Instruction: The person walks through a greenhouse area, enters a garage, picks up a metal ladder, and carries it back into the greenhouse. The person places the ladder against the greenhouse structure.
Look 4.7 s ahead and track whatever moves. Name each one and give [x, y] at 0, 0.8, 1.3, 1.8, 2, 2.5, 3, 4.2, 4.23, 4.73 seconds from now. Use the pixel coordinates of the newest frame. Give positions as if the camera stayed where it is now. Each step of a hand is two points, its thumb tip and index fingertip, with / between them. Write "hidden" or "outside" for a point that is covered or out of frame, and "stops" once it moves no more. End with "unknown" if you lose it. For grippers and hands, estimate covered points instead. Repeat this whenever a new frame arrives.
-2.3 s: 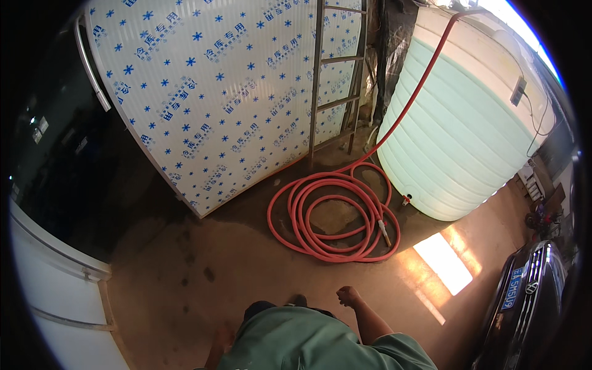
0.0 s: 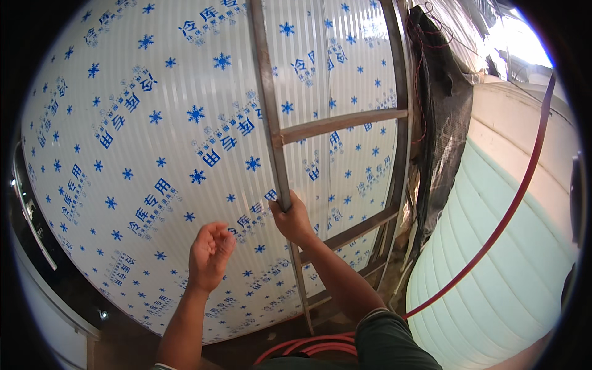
metal ladder with plastic-wrapped end: [340, 124] [195, 200] [108, 350] outside hidden hidden hidden hidden hidden hidden
left hand: [232, 238]/[226, 224] [178, 279]/[172, 274] [154, 365]/[158, 364] outside outside unknown
right hand: [272, 202]/[278, 203] [378, 186]/[356, 135] outside/[122, 317] unknown

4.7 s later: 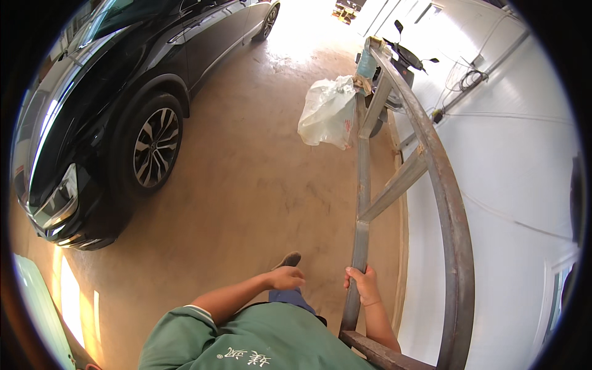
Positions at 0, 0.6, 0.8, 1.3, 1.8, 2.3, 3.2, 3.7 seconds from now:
metal ladder with plastic-wrapped end: [409, 268] [402, 126] [389, 94] [370, 60] [353, 37] [340, 30] [338, 16] [340, 13]
left hand: [303, 283]/[303, 281] [242, 200]/[241, 203] [259, 153]/[259, 156] [274, 86]/[272, 88] [275, 65]/[274, 67] [286, 42]/[286, 44] outside outside
right hand: [349, 269]/[352, 270] [362, 125]/[364, 129] [354, 95]/[356, 99] [342, 57]/[346, 56] [333, 37]/[336, 37] [323, 29]/[326, 30] [325, 16]/[327, 18] [328, 13]/[329, 15]

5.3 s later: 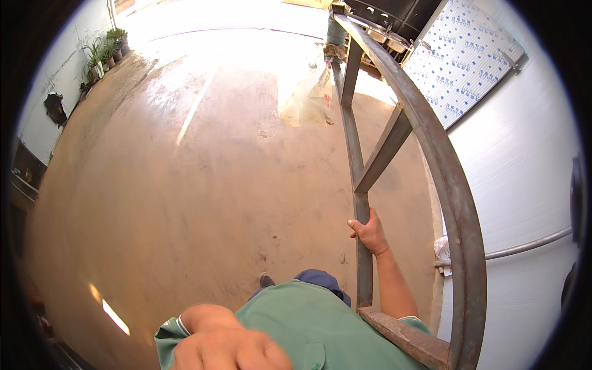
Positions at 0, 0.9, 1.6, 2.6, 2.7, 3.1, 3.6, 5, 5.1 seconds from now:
metal ladder with plastic-wrapped end: [415, 242] [338, 53] [318, 24] [315, 10] [318, 7] [321, 5] [330, 8] [371, 19] [374, 21]
left hand: outside outside [228, 68]/[226, 71] [249, 30]/[248, 32] [250, 31]/[250, 33] [262, 25]/[262, 25] [283, 16]/[283, 16] [332, 22]/[332, 23] [336, 24]/[336, 25]
right hand: [352, 223]/[359, 215] [298, 56]/[304, 58] [294, 27]/[298, 28] [299, 13]/[302, 14] [302, 11]/[305, 12] [309, 9]/[311, 10] [320, 10]/[322, 11] [365, 20]/[367, 22] [368, 22]/[370, 24]

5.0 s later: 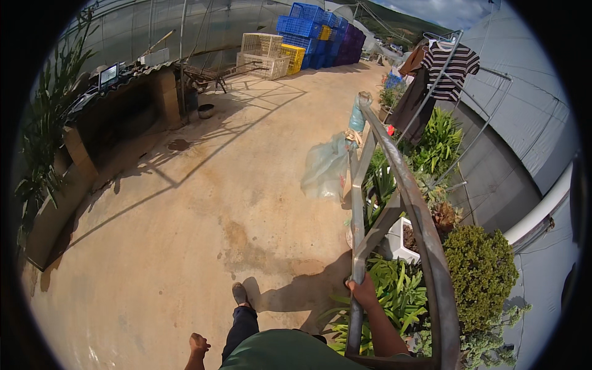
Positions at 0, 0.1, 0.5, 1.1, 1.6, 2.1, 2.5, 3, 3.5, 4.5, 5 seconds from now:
metal ladder with plastic-wrapped end: [400, 287] [395, 264] [389, 193] [383, 134] [371, 106] [365, 91] [356, 81] [353, 80] [356, 76] [361, 72] [362, 72]
left hand: [197, 332]/[201, 335] [200, 310]/[204, 315] [239, 196]/[238, 199] [258, 168]/[258, 170] [291, 113]/[291, 115] [286, 112]/[285, 112] [298, 95]/[298, 96] [300, 91]/[300, 91] [311, 87]/[311, 87] [323, 81]/[321, 82] [331, 73]/[330, 73]
right hand: [347, 281]/[354, 277] [346, 259]/[353, 256] [352, 190]/[357, 191] [358, 133]/[362, 135] [351, 108]/[354, 109] [348, 93]/[351, 94] [343, 84]/[346, 85] [342, 81]/[344, 82] [347, 77]/[348, 78] [353, 73]/[355, 74] [355, 72]/[356, 73]

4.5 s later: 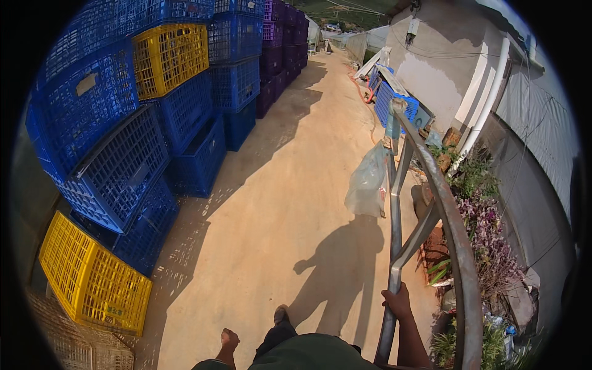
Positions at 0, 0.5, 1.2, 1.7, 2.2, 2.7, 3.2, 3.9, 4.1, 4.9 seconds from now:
metal ladder with plastic-wrapped end: [431, 287] [404, 183] [379, 111] [369, 95] [360, 79] [355, 74] [351, 66] [347, 62] [344, 61] [343, 55]
left hand: [239, 328]/[233, 330] [263, 210]/[260, 211] [290, 153]/[287, 152] [290, 138]/[288, 137] [301, 108]/[301, 109] [303, 89]/[303, 90] [304, 87]/[304, 88] [308, 82]/[308, 82] [307, 83]/[306, 83] [312, 68]/[312, 68]
right hand: [384, 292]/[392, 287] [370, 186]/[375, 186] [358, 115]/[362, 116] [353, 97]/[356, 98] [347, 83]/[350, 84] [343, 76]/[345, 77] [341, 71]/[343, 71] [338, 65]/[340, 65] [337, 64]/[339, 64] [336, 58]/[337, 58]

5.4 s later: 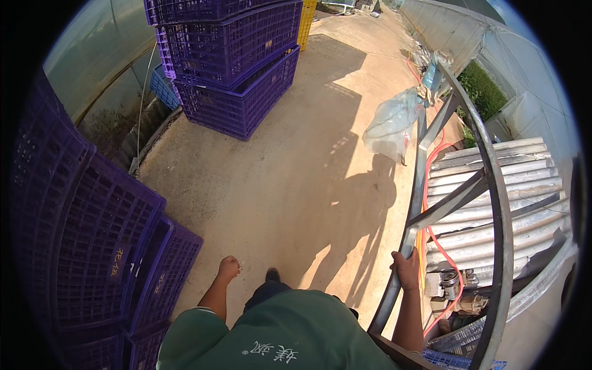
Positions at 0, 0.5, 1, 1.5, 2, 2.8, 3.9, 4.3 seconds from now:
metal ladder with plastic-wrapped end: [453, 257] [440, 140] [418, 79] [402, 56] [390, 36] [379, 20] [372, 10] [369, 6]
left hand: [235, 263]/[238, 265] [269, 160]/[270, 161] [297, 104]/[297, 104] [318, 60]/[317, 62] [317, 55]/[319, 56] [320, 37]/[319, 39] [329, 20]/[330, 21] [339, 11]/[339, 11]
right hand: [395, 254]/[402, 251] [400, 136]/[405, 136] [392, 80]/[396, 82] [383, 56]/[385, 57] [374, 36]/[377, 38] [367, 21]/[369, 22] [363, 11]/[365, 12] [361, 7]/[363, 8]

